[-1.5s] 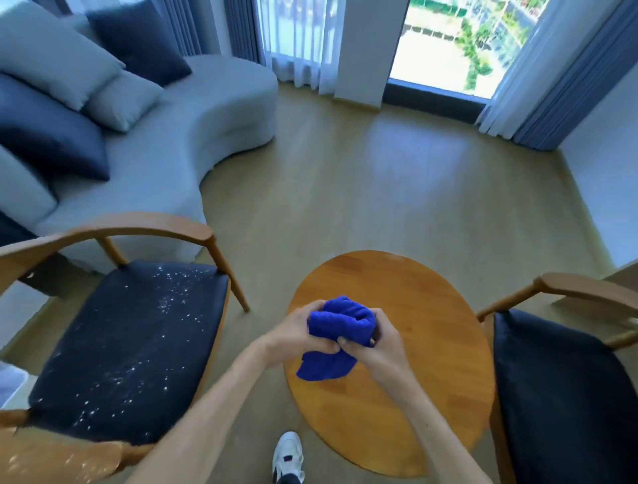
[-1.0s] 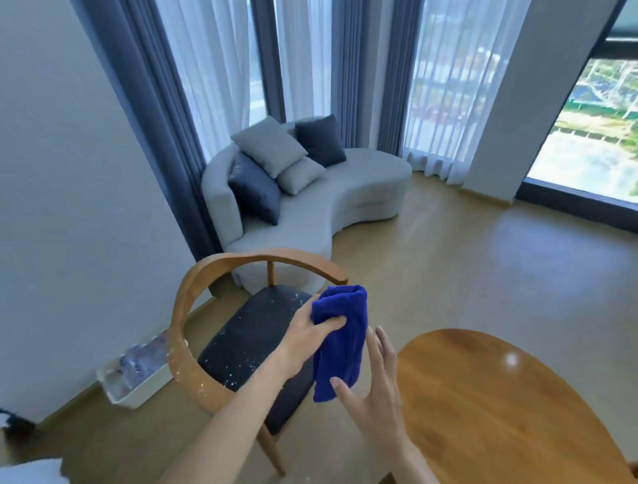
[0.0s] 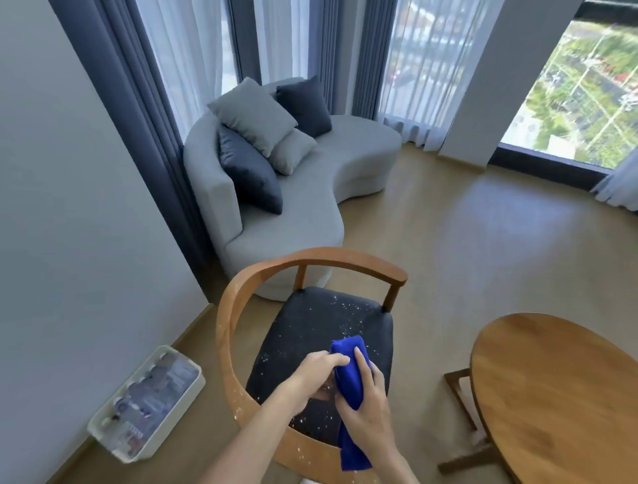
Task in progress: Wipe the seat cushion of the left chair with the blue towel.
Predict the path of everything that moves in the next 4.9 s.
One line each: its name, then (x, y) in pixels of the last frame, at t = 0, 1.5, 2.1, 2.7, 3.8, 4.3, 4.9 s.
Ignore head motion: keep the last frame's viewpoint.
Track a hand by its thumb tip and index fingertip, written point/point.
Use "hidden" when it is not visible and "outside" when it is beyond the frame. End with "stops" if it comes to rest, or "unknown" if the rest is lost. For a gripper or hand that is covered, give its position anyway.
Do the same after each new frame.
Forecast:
blue towel: (350, 384) (302, 292) (310, 310) (385, 335) (335, 314) (336, 298) (316, 301)
left hand: (346, 356)/(348, 361) (294, 245)/(286, 250) (297, 248)/(287, 254) stops
right hand: (333, 394)/(352, 347) (296, 292)/(311, 279) (301, 308)/(303, 296) (385, 328)/(392, 320) (331, 313)/(331, 301) (337, 296)/(337, 287) (301, 302)/(294, 294)

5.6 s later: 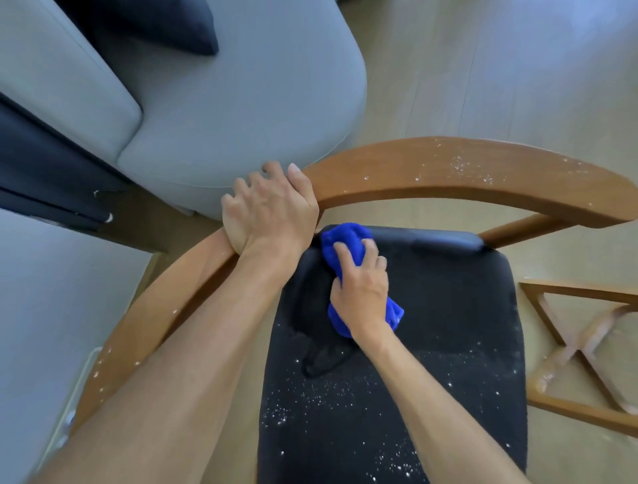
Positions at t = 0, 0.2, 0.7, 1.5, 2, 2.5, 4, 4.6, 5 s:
blue towel: (354, 277) (288, 417) (323, 300) (340, 424) (419, 298) (376, 475) (512, 302) (498, 292) (417, 471)
left hand: (289, 168)/(273, 183) (287, 165)/(272, 183) (289, 163)/(273, 180) (291, 161)/(269, 179) (290, 162)/(267, 181) (322, 199)/(317, 162) (344, 328)/(332, 292) stops
right hand: (347, 281)/(340, 248) (263, 426)/(255, 428) (293, 319)/(285, 308) (333, 433)/(316, 433) (426, 301)/(411, 277) outside (518, 304)/(513, 274) (501, 294)/(506, 267) (409, 470)/(394, 478)

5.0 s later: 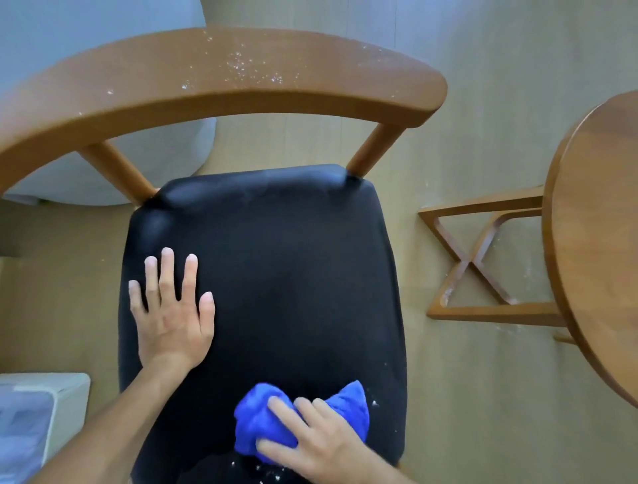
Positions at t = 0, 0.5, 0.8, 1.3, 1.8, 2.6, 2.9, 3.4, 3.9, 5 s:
blue towel: (297, 417) (301, 273) (265, 410) (250, 380) (198, 434) (260, 437) (329, 458) (382, 399) (376, 455) (287, 427)
left hand: (204, 295)/(184, 258) (200, 293)/(186, 258) (183, 303)/(184, 265) (125, 352)/(154, 303) (187, 354)/(164, 312) stops
right hand: (289, 419)/(274, 431) (301, 279)/(282, 259) (268, 406)/(245, 424) (252, 387)/(220, 363) outside (255, 463)/(246, 479) outside (385, 417)/(368, 417) outside (294, 433)/(268, 447)

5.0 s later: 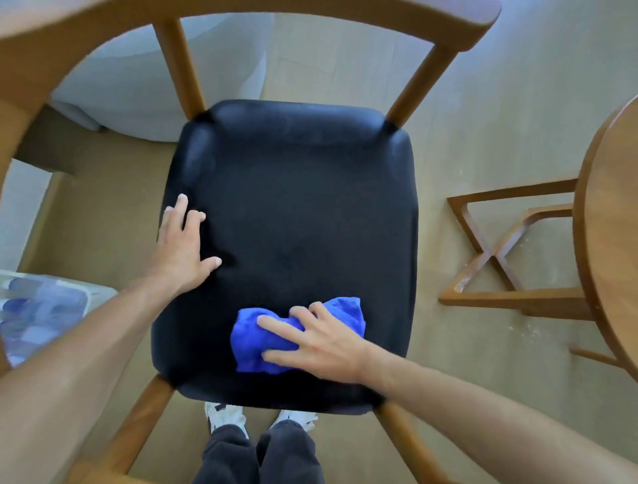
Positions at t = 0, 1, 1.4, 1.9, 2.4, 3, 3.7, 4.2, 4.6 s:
blue towel: (294, 334) (353, 188) (168, 259) (316, 167) (327, 346) hidden hidden hidden hidden
left hand: (216, 258)/(197, 217) (255, 327)/(255, 260) (251, 339)/(250, 269) (256, 323)/(258, 259) (227, 322)/(235, 297) unknown
right hand: (300, 340)/(274, 348) (350, 192)/(341, 158) (150, 283)/(123, 288) (314, 172)/(310, 140) (329, 353)/(291, 335) unknown

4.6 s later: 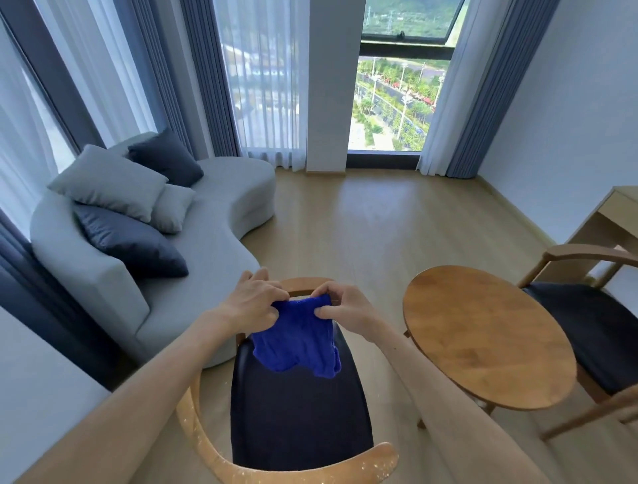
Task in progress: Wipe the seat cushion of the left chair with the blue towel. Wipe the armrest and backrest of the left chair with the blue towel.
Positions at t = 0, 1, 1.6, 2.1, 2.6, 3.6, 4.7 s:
blue towel: (297, 334) (284, 322) (274, 313) (284, 305) (293, 308) (297, 357) (227, 464)
left hand: (272, 302)/(282, 312) (270, 293)/(271, 292) (258, 286)/(268, 290) (263, 294)/(280, 286) (278, 273)/(296, 266) (293, 312)/(296, 305) (210, 449)/(222, 426)
right hand: (317, 309)/(311, 302) (320, 291)/(312, 287) (311, 275)/(298, 269) (317, 270)/(311, 259) (300, 267)/(297, 247) (296, 359)/(301, 333) (230, 476)/(241, 445)

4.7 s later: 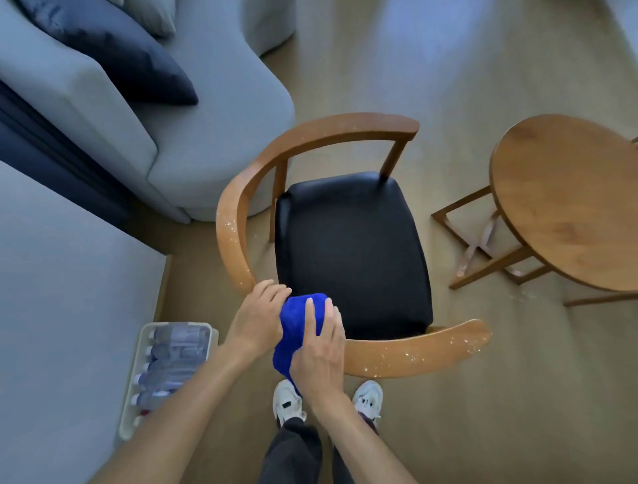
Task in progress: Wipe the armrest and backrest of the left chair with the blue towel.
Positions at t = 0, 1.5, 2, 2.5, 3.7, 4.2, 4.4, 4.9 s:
blue towel: (299, 332) (478, 333) (381, 347) (424, 343) (341, 352) (307, 337) (252, 285) (321, 336)
left hand: (275, 316)/(286, 292) (325, 320)/(315, 303) (322, 318)/(311, 304) (321, 323)/(314, 306) (366, 351)/(354, 324) (324, 339)/(325, 315) (267, 295)/(268, 275) (341, 348)/(339, 326)
right hand: (306, 346)/(312, 314) (477, 313)/(474, 304) (361, 345)/(360, 334) (409, 332)/(414, 323) (398, 325)/(391, 314) (408, 325)/(408, 346) stops

